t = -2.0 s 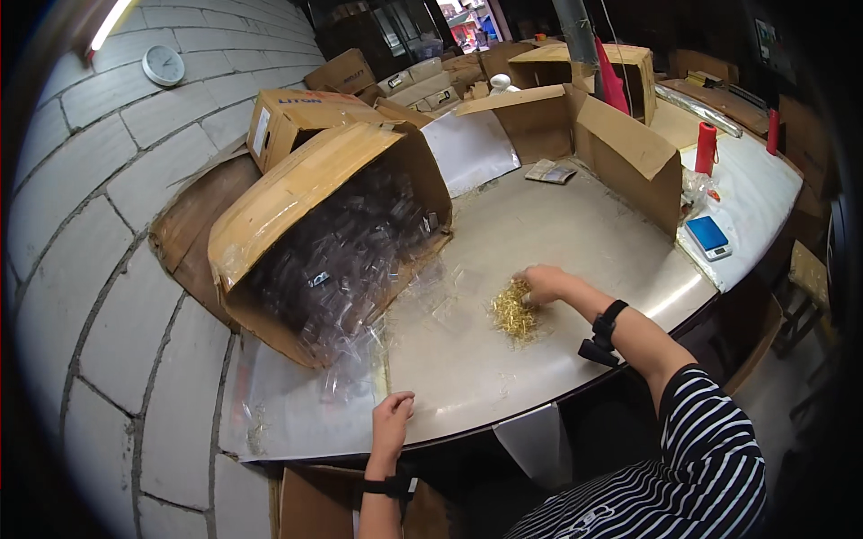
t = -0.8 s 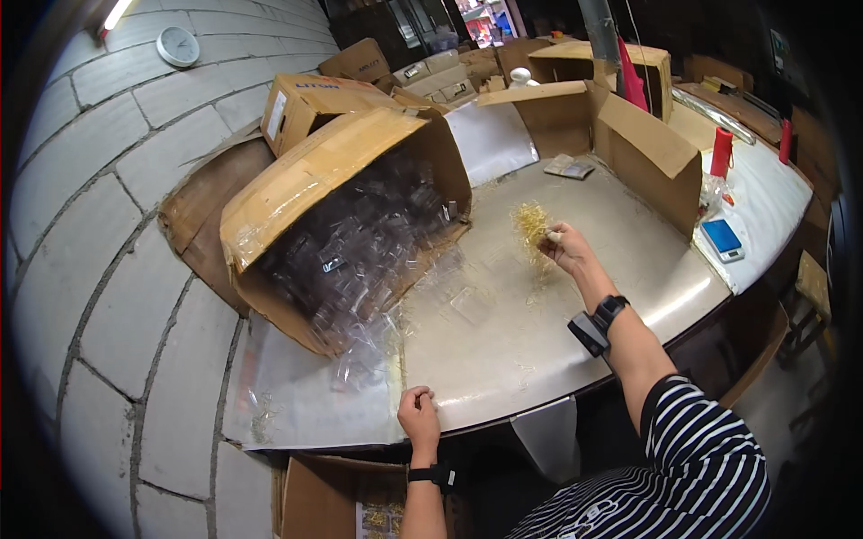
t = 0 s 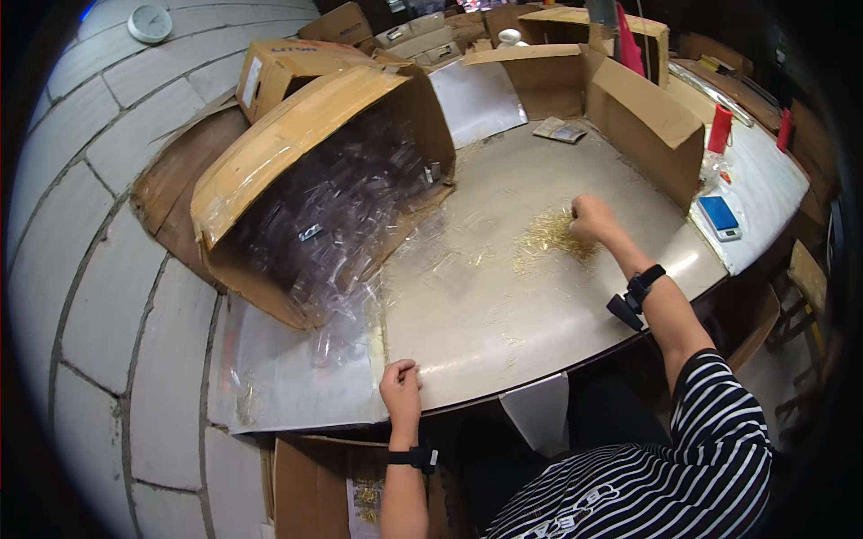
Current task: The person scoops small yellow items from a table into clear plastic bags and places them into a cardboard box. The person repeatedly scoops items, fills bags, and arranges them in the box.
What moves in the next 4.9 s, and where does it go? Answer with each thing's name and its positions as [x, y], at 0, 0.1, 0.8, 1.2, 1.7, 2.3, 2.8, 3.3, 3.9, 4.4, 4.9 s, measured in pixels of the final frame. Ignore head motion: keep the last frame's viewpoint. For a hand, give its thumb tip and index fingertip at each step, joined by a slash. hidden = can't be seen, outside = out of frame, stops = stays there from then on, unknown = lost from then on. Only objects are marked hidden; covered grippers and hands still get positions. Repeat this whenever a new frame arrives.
bunch of gold paper clips: [556, 234] [563, 237] [533, 193] [481, 223] [520, 190] [588, 186] [576, 169] [532, 142] [495, 256] [567, 222] [628, 160]
small clear plastic box: [454, 274] [454, 274] [442, 303] [435, 320] [456, 324] [467, 312] [468, 336] [482, 349] [487, 356] stops
left hand: [410, 371]/[415, 367] [413, 367]/[418, 363] [473, 278]/[476, 262] [438, 337]/[439, 322] [459, 331]/[456, 314] [450, 301]/[443, 294] [458, 338]/[454, 335] [465, 352]/[463, 347] stops
right hand: [578, 223]/[578, 215] [581, 216]/[580, 209] [542, 193]/[534, 193] [496, 217]/[488, 217] [534, 189]/[526, 192] [596, 176]/[589, 179] [589, 171]/[582, 172] [544, 135]/[523, 135] [488, 245]/[481, 246] [582, 208]/[574, 207] [637, 171]/[630, 154]

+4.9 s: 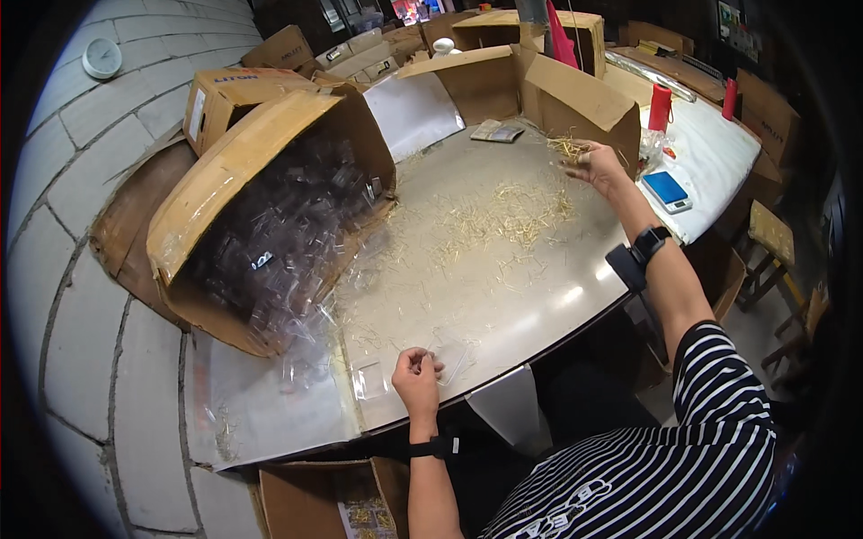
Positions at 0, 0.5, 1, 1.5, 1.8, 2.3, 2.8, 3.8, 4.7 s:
bunch of gold paper clips: [566, 152] [531, 220] [517, 209] [516, 214] [535, 221] [512, 229] stops
small clear plastic box: [452, 358] [451, 361] [446, 359] [431, 398] [474, 454] [532, 439] [527, 444] [535, 448] [511, 452]
left hand: [428, 356]/[426, 352] [428, 359]/[427, 355] [426, 359]/[422, 360] [418, 388]/[418, 379] [448, 456]/[458, 447] [503, 425]/[517, 417] [498, 435]/[511, 427] [505, 437]/[521, 431] [485, 430]/[500, 425]
right hand: [575, 160]/[566, 145] [557, 209]/[548, 202] [547, 170]/[545, 168] [511, 112]/[506, 106] [494, 83]/[487, 75] [490, 335]/[487, 323] [420, 335]/[409, 309] [557, 428]/[533, 420] [522, 456]/[506, 434]

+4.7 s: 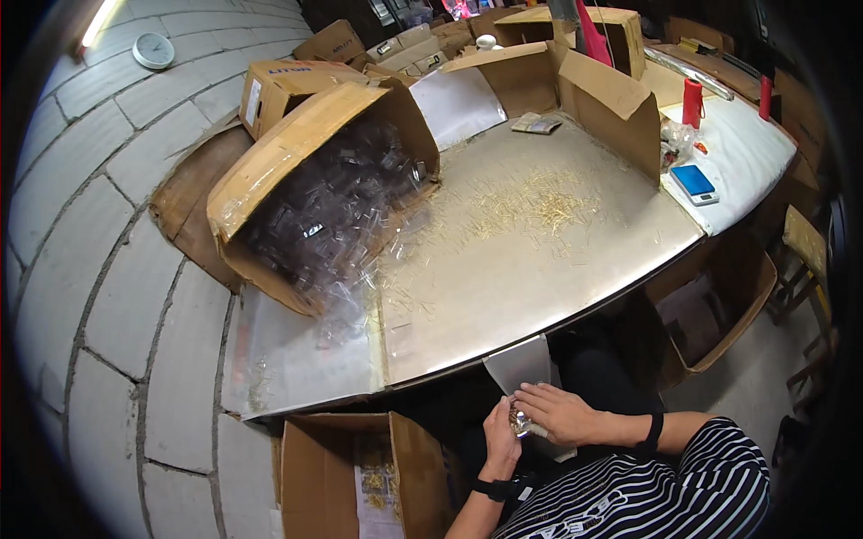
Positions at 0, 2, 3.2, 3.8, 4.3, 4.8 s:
small clear plastic box: [522, 422] [520, 424] [520, 440] [543, 425] [547, 427] [520, 434]
left hand: [500, 398]/[516, 396] [494, 409]/[512, 402] [500, 430]/[512, 427] [519, 409]/[533, 406] [521, 408]/[540, 407] [504, 418]/[518, 413]
right hand: [531, 426]/[518, 401] [516, 401]/[514, 397] [566, 253]/[564, 231] [491, 320]/[483, 300] [567, 389]/[554, 378] [536, 439]/[519, 414]

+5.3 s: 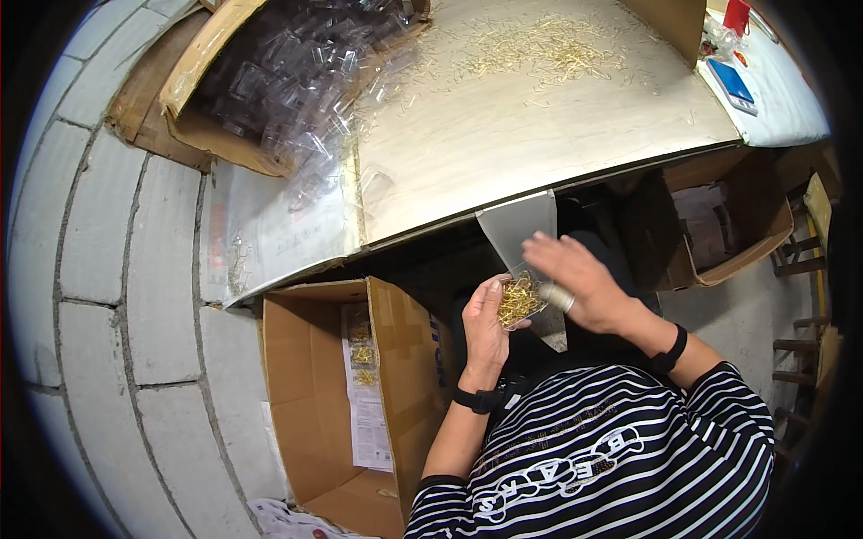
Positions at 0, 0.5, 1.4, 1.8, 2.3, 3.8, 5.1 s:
small clear plastic box: [519, 299] [524, 295] [517, 290] [510, 291] [474, 297] [472, 321] [320, 368]
left hand: [496, 284]/[510, 278] [524, 312]/[513, 277] [511, 295]/[509, 269] [480, 278]/[499, 264] [430, 288]/[462, 275] [446, 294]/[458, 284] [328, 383]/[318, 354]
right hand: [546, 292]/[530, 254] [545, 280]/[546, 282] [544, 285]/[539, 267] [524, 321]/[502, 282] [516, 303]/[497, 250] [481, 330]/[476, 323] [405, 328]/[380, 317]

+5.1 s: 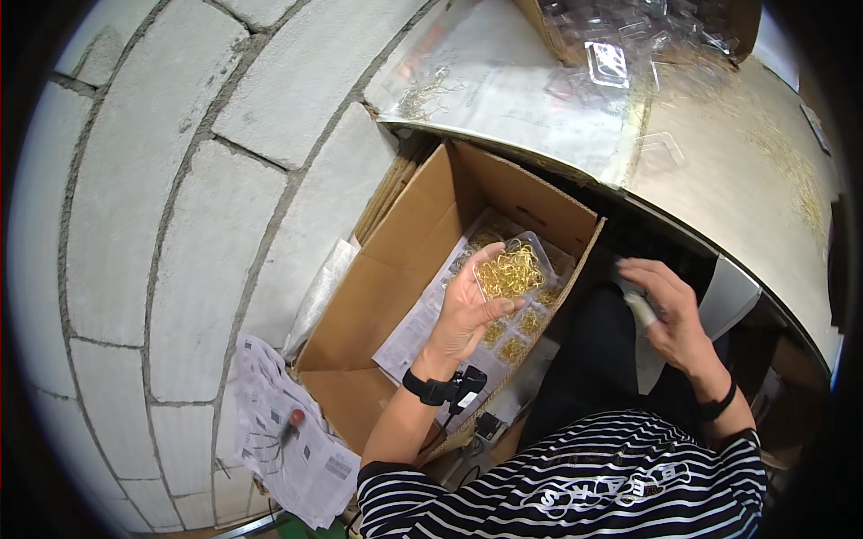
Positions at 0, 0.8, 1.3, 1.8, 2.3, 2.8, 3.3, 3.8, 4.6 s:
bunch of gold paper clips: [801, 182] [801, 182] [801, 182] [801, 182] [801, 182] [798, 190] [807, 205] stops
small clear plastic box: [512, 269] [457, 277] [456, 344] [491, 375] [484, 384] hidden hidden hidden hidden
small clear plastic box: [659, 154] [659, 154] [659, 154] [659, 154] [654, 154] [649, 154] [686, 240] [643, 337] [665, 352]
left hand: [510, 292]/[504, 249] [419, 265]/[448, 255] [443, 343]/[447, 339] [473, 378]/[475, 377] [455, 353]/[451, 358] [607, 151]/[586, 156] [668, 212]/[664, 207] [633, 314]/[641, 313] [668, 312]/[673, 326]
right hand: [631, 301]/[626, 274] [602, 287]/[586, 251] [711, 319]/[699, 285] [697, 332]/[681, 306] [699, 326]/[689, 297] [742, 120]/[758, 122] [772, 227]/[779, 205] [754, 197]/[762, 181] [725, 279]/[731, 242]

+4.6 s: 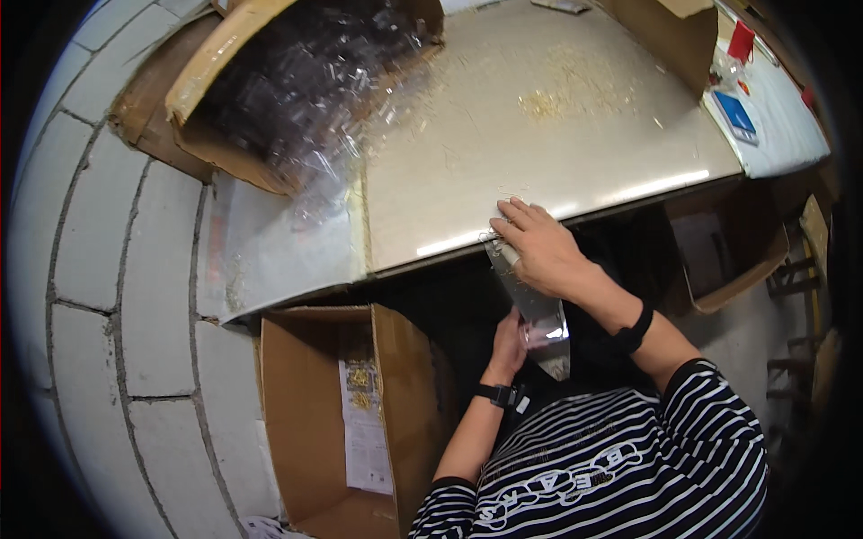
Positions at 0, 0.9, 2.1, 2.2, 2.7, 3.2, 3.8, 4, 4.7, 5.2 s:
small clear plastic box: [542, 331] [529, 343] [527, 328] [524, 323] [518, 319] [495, 336] [534, 335] [546, 330] [517, 350] [312, 379]
left hand: [515, 303]/[537, 304] [507, 325]/[526, 325] [503, 305]/[521, 298] [501, 306]/[520, 299] [488, 309]/[506, 303] [491, 333]/[487, 321] [509, 314]/[528, 314] [524, 308]/[539, 305] [494, 329]/[512, 325] [288, 372]/[307, 359]
right hand: [520, 249]/[498, 218] [564, 316]/[557, 299] [544, 339]/[521, 309] [547, 346]/[521, 318] [559, 317]/[549, 296] [523, 223]/[516, 214] [532, 240]/[507, 216] [560, 306]/[535, 285] [542, 361]/[516, 344] [547, 308]/[519, 296]

